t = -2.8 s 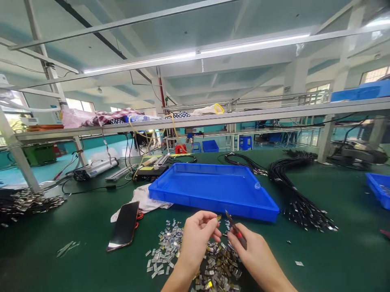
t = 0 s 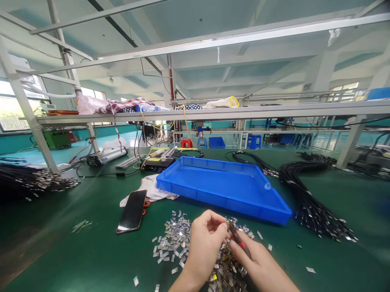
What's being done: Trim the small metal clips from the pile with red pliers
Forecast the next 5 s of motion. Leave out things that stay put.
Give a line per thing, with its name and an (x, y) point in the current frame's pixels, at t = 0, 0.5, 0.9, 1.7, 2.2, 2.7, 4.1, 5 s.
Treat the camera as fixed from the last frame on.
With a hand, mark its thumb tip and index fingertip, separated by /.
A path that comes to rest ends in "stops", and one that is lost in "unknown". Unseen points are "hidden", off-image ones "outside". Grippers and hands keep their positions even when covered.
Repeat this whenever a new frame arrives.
right hand: (229, 239)/(224, 235) (230, 239)/(221, 228) (231, 239)/(223, 234) (231, 239)/(236, 256) (231, 240)/(237, 256) (229, 236)/(233, 257) (227, 241)/(234, 264) (230, 239)/(236, 261)

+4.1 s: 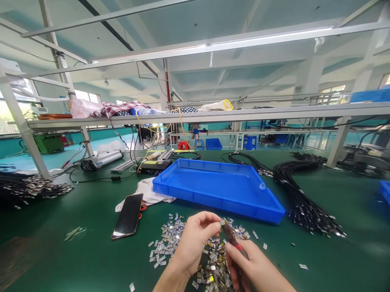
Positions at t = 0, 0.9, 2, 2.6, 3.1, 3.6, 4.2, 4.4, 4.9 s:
red-handled pliers: (233, 241) (235, 240) (234, 241) (261, 234) (239, 236) (239, 239) (235, 240) (236, 240) (239, 235)
small metal clip: (222, 222) (224, 225) (223, 225) (199, 240) (219, 242) (224, 248) (222, 247) (224, 252) (229, 258)
left hand: (223, 226)/(224, 223) (226, 226)/(226, 226) (225, 225)/(224, 226) (203, 242)/(202, 243) (220, 242)/(217, 241) (229, 250)/(225, 249) (226, 250)/(223, 248) (227, 253)/(225, 252) (231, 258)/(228, 257)
right hand: (222, 242)/(230, 265) (225, 240)/(232, 261) (224, 237)/(227, 254) (256, 217)/(252, 227) (224, 239)/(224, 246) (224, 246)/(227, 255) (225, 246)/(225, 255) (223, 248)/(225, 256) (224, 240)/(227, 250)

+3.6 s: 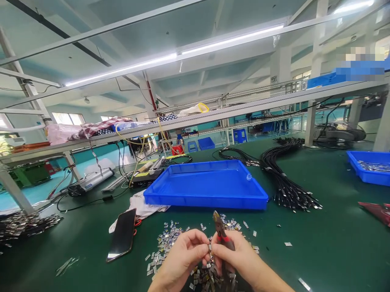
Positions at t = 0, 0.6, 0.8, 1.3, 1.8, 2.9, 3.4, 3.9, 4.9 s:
red-handled pliers: (222, 234) (221, 235) (221, 236) (223, 230) (221, 236) (238, 213) (237, 207) (228, 223) (226, 229)
small metal clip: (210, 246) (209, 246) (211, 249) (213, 254) (202, 243) hidden hidden hidden hidden
small metal clip: hidden hidden hidden hidden hidden outside (220, 283) (208, 249) (210, 220)
left hand: (212, 247)/(210, 246) (211, 248)/(210, 246) (212, 250)/(211, 249) (214, 254)/(213, 254) (203, 240)/(202, 240) outside unknown
right hand: (209, 244)/(213, 252) (212, 244)/(213, 252) (209, 246)/(212, 253) (209, 238)/(214, 247) (210, 238)/(216, 254) (230, 217)/(231, 226) (228, 211)/(230, 216) (218, 223)/(224, 236) unknown

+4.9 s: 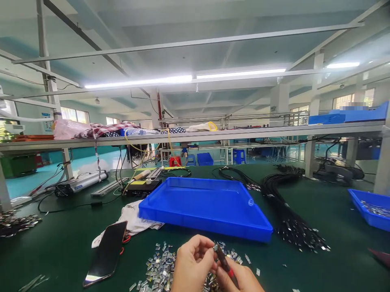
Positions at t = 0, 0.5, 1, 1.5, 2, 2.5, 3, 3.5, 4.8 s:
red-handled pliers: (231, 261) (229, 264) (228, 268) (227, 268) (227, 270) (227, 270) (227, 270) (228, 271) hidden
left hand: (217, 249)/(215, 247) (212, 248)/(213, 248) (216, 251)/(216, 252) (215, 253)/(217, 252) (214, 254)/(217, 253) (214, 253)/(217, 254) (214, 255)/(218, 254) (215, 255)/(218, 255) outside

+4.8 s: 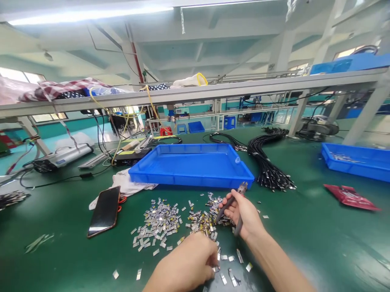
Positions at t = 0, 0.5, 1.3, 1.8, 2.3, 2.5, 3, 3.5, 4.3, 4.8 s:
red-handled pliers: hidden (236, 199) (234, 199) (234, 199) (234, 199) (231, 197) (213, 208) stops
small metal clip: hidden hidden hidden (221, 270) (209, 240) (204, 228) (193, 200) (203, 194) (203, 197) (203, 198)
left hand: (208, 272)/(217, 272) (210, 274)/(219, 278) (210, 274)/(219, 279) (212, 271)/(220, 272) (212, 256)/(219, 257) (207, 227)/(212, 232) (197, 202)/(193, 201) (204, 197)/(204, 195) (204, 202)/(206, 200) (203, 203)/(204, 200)

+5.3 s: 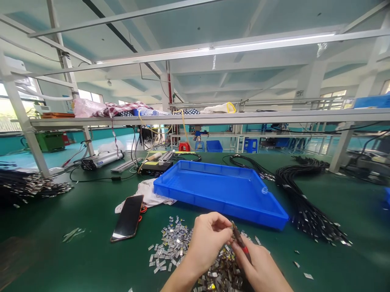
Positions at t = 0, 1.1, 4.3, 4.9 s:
red-handled pliers: (241, 243) (239, 244) (239, 245) (237, 250)
small metal clip: (233, 229) (231, 229) (218, 227) (225, 234)
left hand: (232, 233)/(233, 229) (234, 234)/(231, 229) (220, 224)/(217, 226) (226, 233)/(226, 232)
right hand: (233, 240)/(232, 253) (231, 241)/(229, 255) (230, 240)/(229, 244) (227, 250)/(224, 251)

